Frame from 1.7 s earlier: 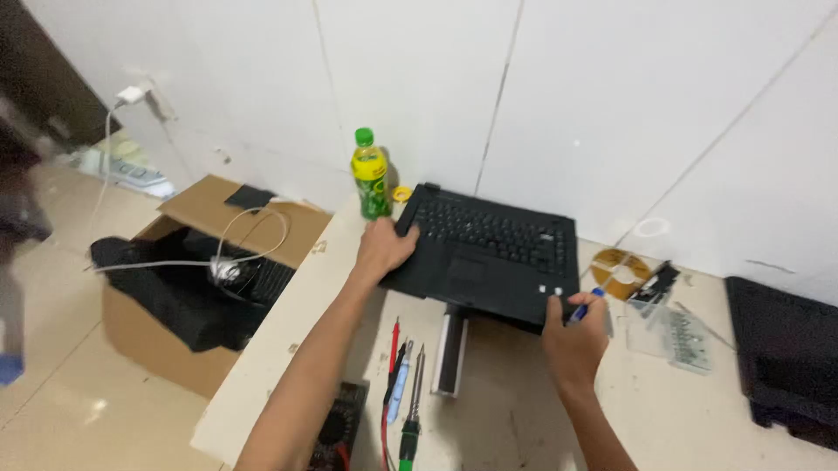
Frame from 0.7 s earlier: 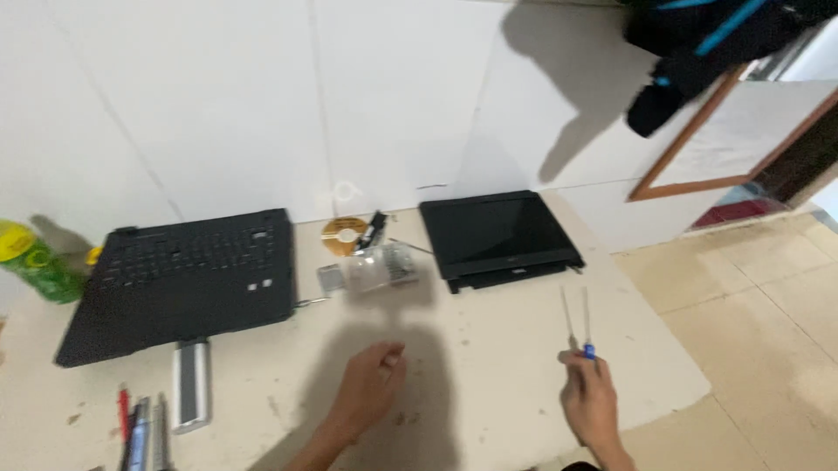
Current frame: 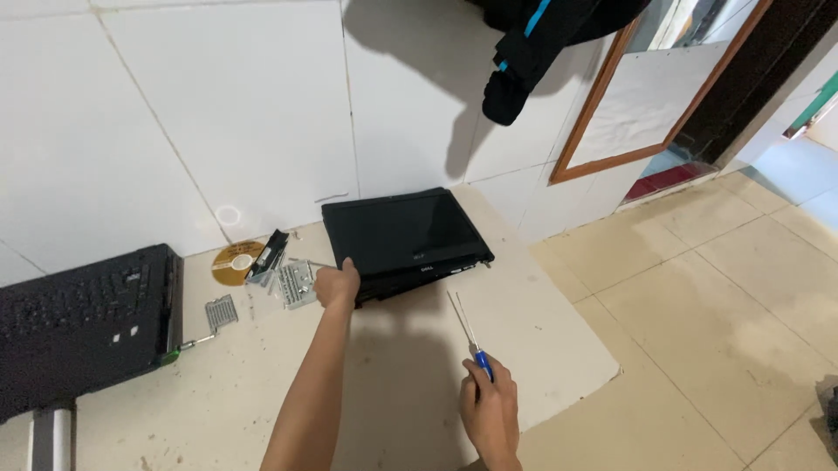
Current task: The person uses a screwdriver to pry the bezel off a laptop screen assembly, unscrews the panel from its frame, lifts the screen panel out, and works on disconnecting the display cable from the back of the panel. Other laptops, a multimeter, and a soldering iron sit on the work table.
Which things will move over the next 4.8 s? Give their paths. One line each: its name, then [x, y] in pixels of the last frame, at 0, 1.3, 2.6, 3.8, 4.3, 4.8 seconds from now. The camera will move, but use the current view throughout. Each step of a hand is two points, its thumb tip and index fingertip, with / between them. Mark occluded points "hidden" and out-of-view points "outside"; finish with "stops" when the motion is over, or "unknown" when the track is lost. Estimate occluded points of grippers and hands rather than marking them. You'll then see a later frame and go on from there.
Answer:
blue-handled screwdriver: [481, 357] [527, 362] [393, 420] [378, 365] [356, 309] [368, 308]
Acer laptop screen assembly: [403, 235] [376, 262] outside outside stops
left hand: [348, 260]/[336, 277] [288, 309]/[312, 312] outside [216, 428]/[216, 403] [240, 405]/[237, 391] [320, 363]/[324, 358]
right hand: [473, 380]/[465, 365] [500, 384]/[506, 357] [382, 445]/[372, 428] [378, 390]/[360, 379] [347, 329]/[359, 291] [371, 297]/[384, 284]

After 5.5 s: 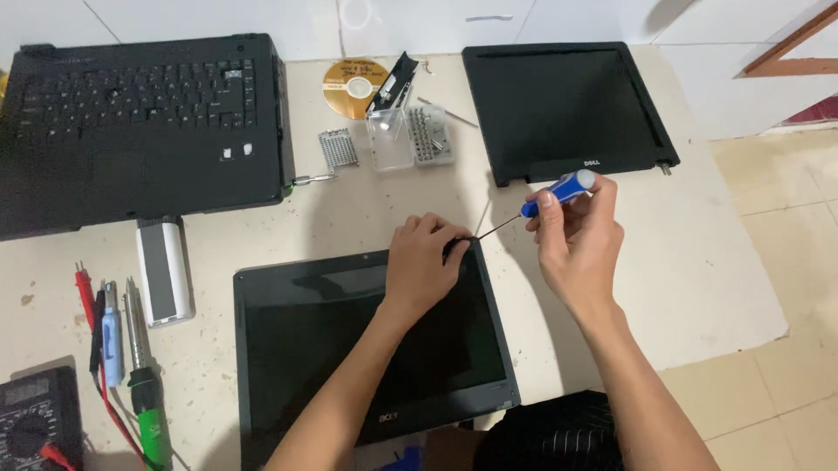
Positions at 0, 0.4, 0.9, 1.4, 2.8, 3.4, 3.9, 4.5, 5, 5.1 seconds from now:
left hand: [466, 243]/[466, 239] [464, 243]/[466, 239] [465, 242]/[466, 238] [466, 242]/[466, 239] [465, 242]/[466, 238] [465, 244]/[465, 239] [465, 244]/[466, 239] [465, 243]/[466, 239] [477, 206]/[493, 182] [512, 207]/[527, 171]
right hand: [546, 194]/[568, 182] [553, 191]/[571, 180] [558, 191]/[574, 182] [559, 192]/[574, 184] [546, 201]/[567, 183] [543, 201]/[562, 184] [541, 202]/[561, 185] [533, 199]/[577, 152] [539, 173]/[543, 155] [532, 180]/[541, 147]

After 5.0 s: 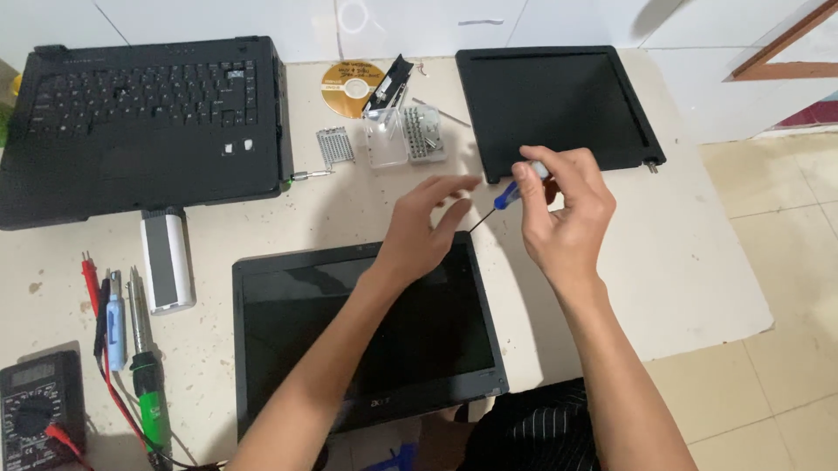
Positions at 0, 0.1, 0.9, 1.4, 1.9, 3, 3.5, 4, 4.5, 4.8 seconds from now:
blue-handled screwdriver: [507, 196] [510, 192] [506, 187] [502, 198] [511, 209] [510, 212] [519, 206] [527, 203] [613, 363] [590, 380]
left hand: [465, 198]/[479, 175] [497, 198]/[511, 164] [512, 191]/[507, 175] [508, 217]/[502, 179] [480, 243]/[474, 231] [466, 238]/[460, 225] [464, 241]/[460, 233] [460, 245]/[460, 234] [505, 378]/[509, 364] [498, 409]/[507, 372]
right hand: [521, 164]/[523, 147] [514, 170]/[520, 139] [500, 182]/[514, 156] [508, 184]/[523, 148] [480, 180]/[479, 154] [514, 194]/[513, 167] [545, 190]/[541, 149] [545, 194]/[557, 152] [646, 350]/[683, 314] [623, 375]/[653, 343]

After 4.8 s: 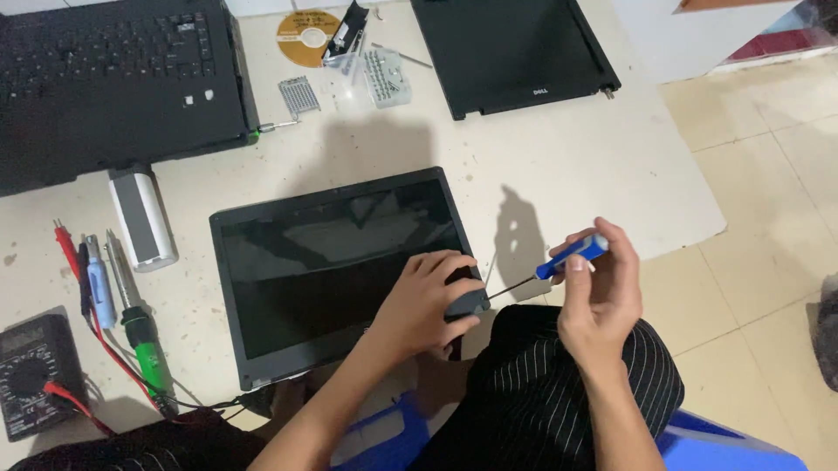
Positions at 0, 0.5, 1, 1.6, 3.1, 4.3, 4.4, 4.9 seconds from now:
blue-handled screwdriver: [550, 268] [545, 266] [544, 268] [538, 274] [529, 285] [529, 287] [534, 290] [608, 255]
left hand: [476, 321]/[481, 287] [468, 320]/[476, 287] [468, 321]/[476, 286] [468, 319]/[476, 286] [542, 305]/[540, 279] [530, 306]/[526, 276] [518, 312]/[512, 271] [443, 325]/[440, 297]
right hand: [578, 259]/[601, 224] [573, 255]/[591, 222] [571, 259]/[592, 225] [561, 269]/[571, 239] [570, 274]/[554, 254] [524, 288]/[548, 250] [544, 284]/[566, 249] [624, 204]/[628, 179]

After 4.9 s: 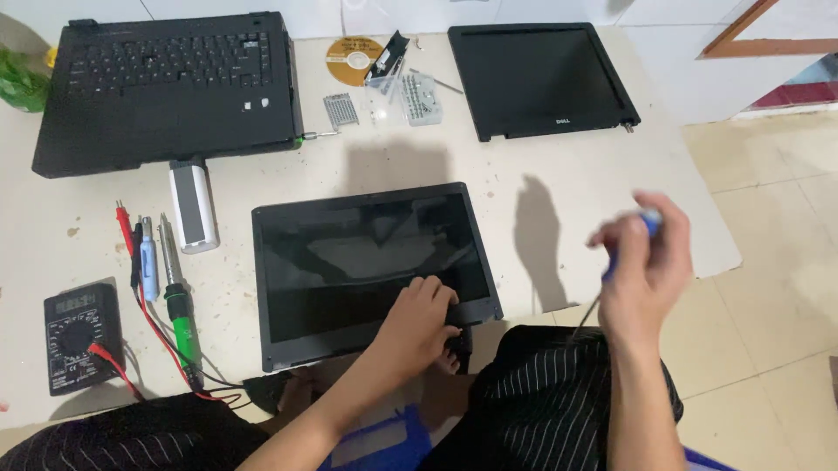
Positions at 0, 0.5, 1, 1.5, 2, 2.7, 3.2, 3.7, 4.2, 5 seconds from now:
blue-handled screwdriver: [615, 266] [476, 186] [473, 179] [529, 132] [507, 133] [508, 133] [508, 132] [484, 113] [495, 120] [548, 207]
left hand: [455, 330]/[454, 303] [458, 329]/[455, 304] [449, 199]/[445, 181] [454, 187]/[447, 182] [450, 187]/[448, 184] [449, 186]/[449, 180] [448, 186]/[449, 181] [450, 184]/[450, 177] [451, 184]/[451, 177] [479, 249]/[483, 237]
right hand: [633, 219]/[637, 197] [458, 206]/[463, 187] [455, 200]/[465, 186] [556, 81]/[543, 105] [517, 94]/[520, 116] [520, 95]/[521, 115] [520, 95]/[521, 115] [484, 97]/[500, 73] [519, 96]/[525, 68] [569, 178]/[582, 159]

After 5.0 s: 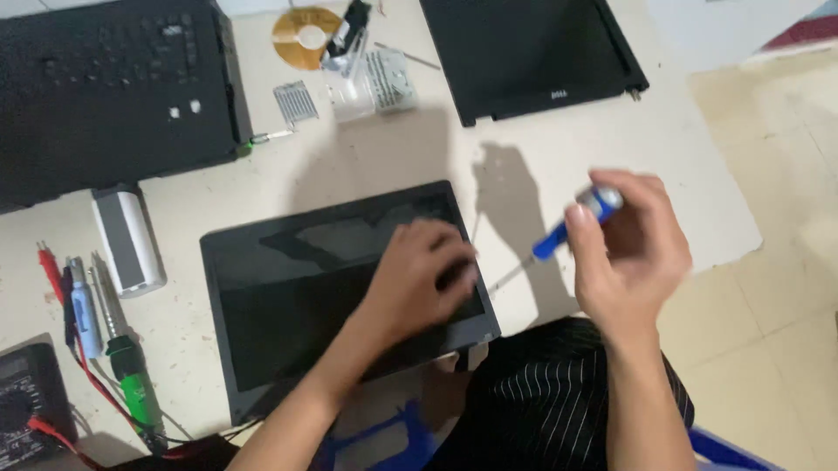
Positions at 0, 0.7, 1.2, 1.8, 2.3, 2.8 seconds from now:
blue-handled screwdriver: [551, 241] [557, 310] [562, 310] [558, 314] [559, 323] [545, 327]
left hand: [469, 273]/[473, 258] [492, 339]/[485, 317] [492, 339]/[486, 319] [492, 340]/[486, 317] [489, 341]/[486, 309] [489, 346]/[489, 312]
right hand: [577, 204]/[594, 177] [576, 284]/[600, 273] [580, 283]/[607, 274] [570, 291]/[597, 282] [608, 326]/[622, 286] [565, 317]/[585, 290]

